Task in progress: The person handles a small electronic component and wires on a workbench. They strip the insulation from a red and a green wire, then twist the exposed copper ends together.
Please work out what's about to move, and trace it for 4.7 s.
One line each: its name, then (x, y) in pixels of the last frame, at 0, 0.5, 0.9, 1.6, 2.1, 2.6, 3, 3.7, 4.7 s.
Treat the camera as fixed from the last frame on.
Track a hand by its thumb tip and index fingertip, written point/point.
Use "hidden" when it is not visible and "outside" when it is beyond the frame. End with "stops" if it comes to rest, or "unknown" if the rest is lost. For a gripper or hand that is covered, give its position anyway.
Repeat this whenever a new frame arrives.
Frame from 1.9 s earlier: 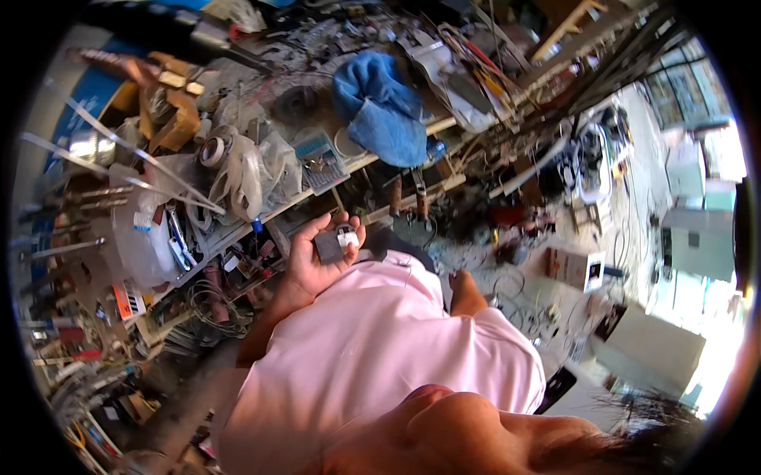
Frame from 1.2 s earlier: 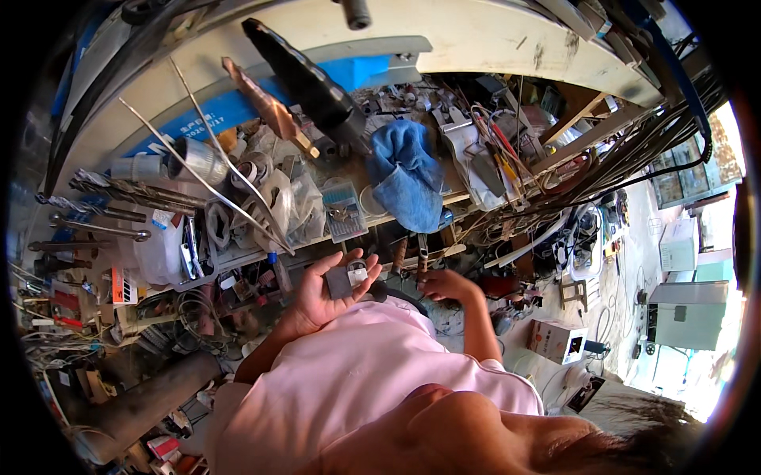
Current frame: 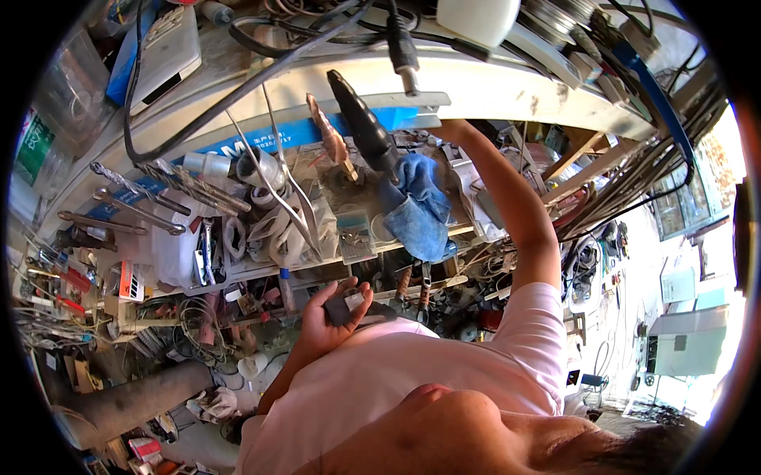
small black and white electronic component: (344, 306) (352, 314) (340, 321) (313, 328) (316, 323) (316, 322) (317, 318) (326, 309) (356, 304)
small orange-brown scrap: hidden (409, 154) (396, 145) hidden hidden hidden hidden hidden (496, 271)
left hand: (334, 284)/(352, 281) (345, 290)/(364, 292) (331, 298)/(348, 298) (301, 311)/(317, 308) (303, 304)/(319, 301) (302, 304)/(317, 300) (302, 301)/(317, 296) (315, 290)/(332, 286) (356, 279)/(372, 282)
right hand: (416, 126)/(409, 104) (414, 157)/(407, 129) (388, 140)/(378, 133) (242, 138)/(240, 122) (290, 122)/(290, 102) (371, 112)/(371, 98) (369, 134)/(368, 115) (364, 127)/(362, 103) (496, 276)/(489, 276)

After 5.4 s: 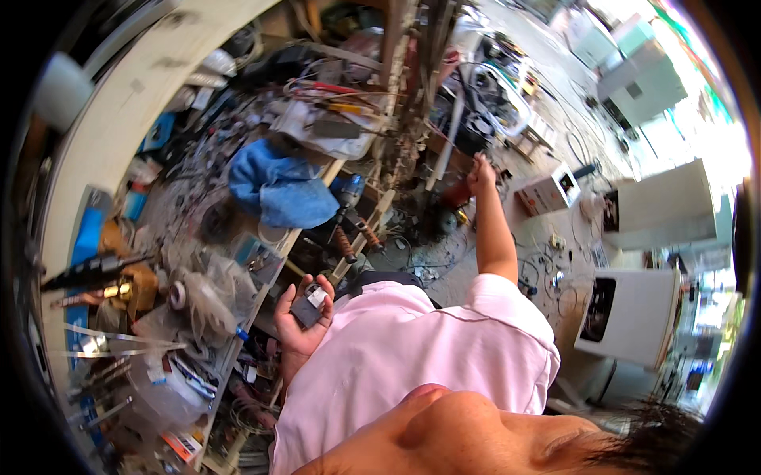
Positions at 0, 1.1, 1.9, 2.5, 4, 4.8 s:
small black and white electronic component: (309, 305) (306, 311) (313, 309) (302, 327) (303, 339) (285, 342)
blue cloth: (279, 185) (273, 198) (395, 207) (337, 242) stops
left hand: (290, 285)/(305, 278) (283, 299)/(295, 287) (290, 292)/(308, 282) (278, 314)/(289, 302) (277, 332)/(288, 318) (258, 338)/(267, 320)
right hand: (478, 157)/(474, 161) (290, 208)/(279, 188) (412, 219)/(402, 201) (290, 202)/(285, 205) (217, 176)/(219, 168) (203, 147)/(198, 138)

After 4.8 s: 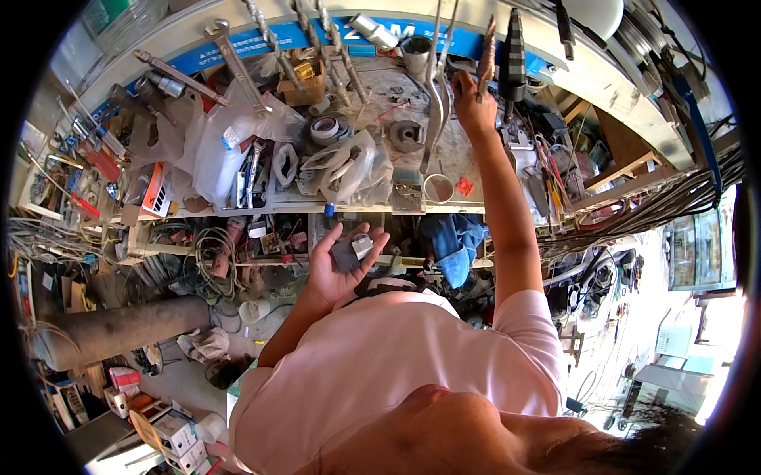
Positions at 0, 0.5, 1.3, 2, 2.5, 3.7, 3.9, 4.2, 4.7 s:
small black and white electronic component: (351, 252) (421, 195) (457, 183) (479, 176) stops
short thin black wire: hidden (509, 141) (531, 226) (515, 209) (479, 201) (469, 230) (467, 230) (459, 228) (442, 222)
left hand: (340, 226)/(365, 226) (431, 201)/(439, 190) (497, 193)/(495, 174) (483, 238)/(495, 225) (453, 219)/(441, 215) (444, 239)/(453, 258) (439, 239)/(451, 257) (440, 233)/(446, 251) (410, 232)/(406, 229)
right hand: (456, 90)/(462, 82) (517, 153)/(511, 155) (527, 229)/(520, 224) (528, 217)/(515, 215) (490, 204)/(488, 180) (490, 207)/(472, 204) (484, 204)/(468, 202) (507, 205)/(479, 195) (468, 208)/(471, 192)

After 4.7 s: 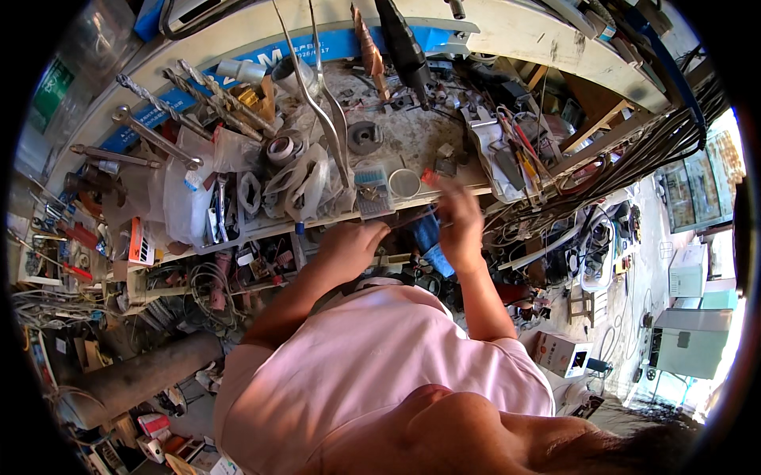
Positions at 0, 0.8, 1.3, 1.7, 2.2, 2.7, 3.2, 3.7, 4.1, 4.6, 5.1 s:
short thin black wire: (413, 218) (405, 213) (417, 203) (416, 202) (411, 222) (409, 209) (437, 217) (465, 212) (464, 209) (463, 206) (442, 230)
left hand: (383, 234)/(380, 232) (398, 217)/(395, 219) (393, 207)/(399, 218) (401, 213)/(392, 195) (417, 245)/(420, 239) (416, 237)/(411, 242) (430, 223)/(412, 252) (418, 195)/(411, 204) (409, 132)/(397, 135) (442, 179)/(463, 191) (430, 168)/(429, 161)
right hand: (435, 200)/(435, 182) (416, 216)/(411, 210) (447, 192)/(431, 200) (433, 190)/(427, 201) (412, 198)/(412, 201) (421, 193)/(409, 198) (459, 192)/(437, 183) (493, 182)/(465, 192) (498, 201)/(480, 226) (476, 195)/(458, 193) (444, 205)/(429, 200)

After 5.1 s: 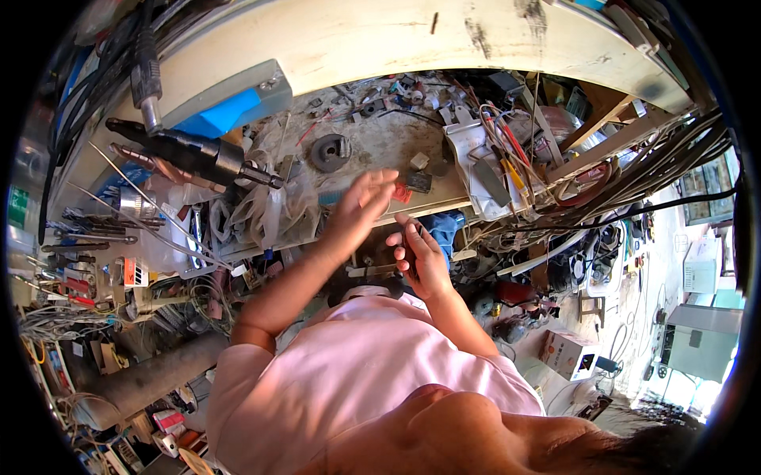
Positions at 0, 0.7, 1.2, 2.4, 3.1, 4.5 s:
short thin black wire: (413, 252) (434, 259) (437, 251) (432, 251) (403, 258) (451, 251)
left hand: (389, 189)/(393, 177) (359, 100)/(369, 101) (382, 96)/(392, 95) (353, 88)/(355, 92) (263, 207)/(265, 197) (405, 85)/(407, 76)
right hand: (414, 224)/(399, 218) (439, 229)/(429, 229) (441, 224)/(430, 222) (435, 225)/(426, 223) (400, 229)/(390, 228) (453, 236)/(444, 234)

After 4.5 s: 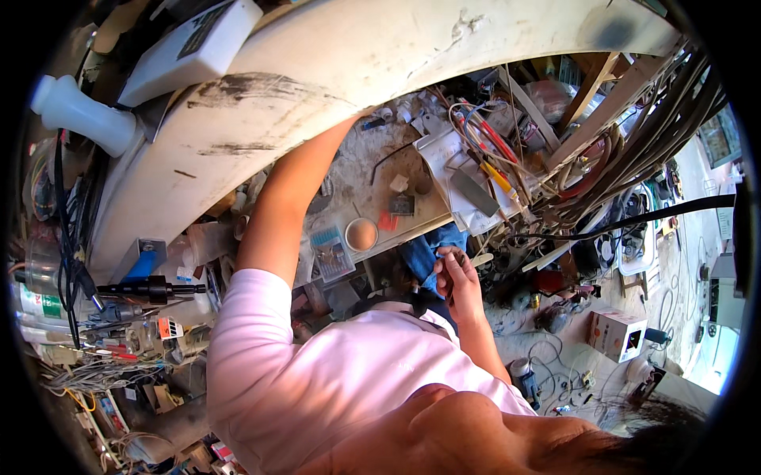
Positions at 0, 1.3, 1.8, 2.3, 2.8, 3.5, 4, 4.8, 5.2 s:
red and green wires with black connector: hidden (259, 197) (411, 295) (402, 279) (410, 279) (399, 288) (371, 300) (356, 389) (367, 357)
left hand: (382, 102)/(383, 92) (245, 191)/(256, 184) (368, 306)/(376, 292) (358, 297)/(366, 295) (375, 307)/(378, 295) (374, 306)/(380, 304) (352, 328)/(353, 330) (332, 382)/(325, 368) (290, 356)/(282, 350)
right hand: (451, 253)/(443, 252) (362, 252)/(355, 239) (375, 290)/(369, 288) (452, 281)/(445, 263) (388, 291)/(388, 288) (388, 297)/(387, 292) (381, 306)/(372, 306) (352, 393)/(373, 395) (412, 356)/(421, 366)

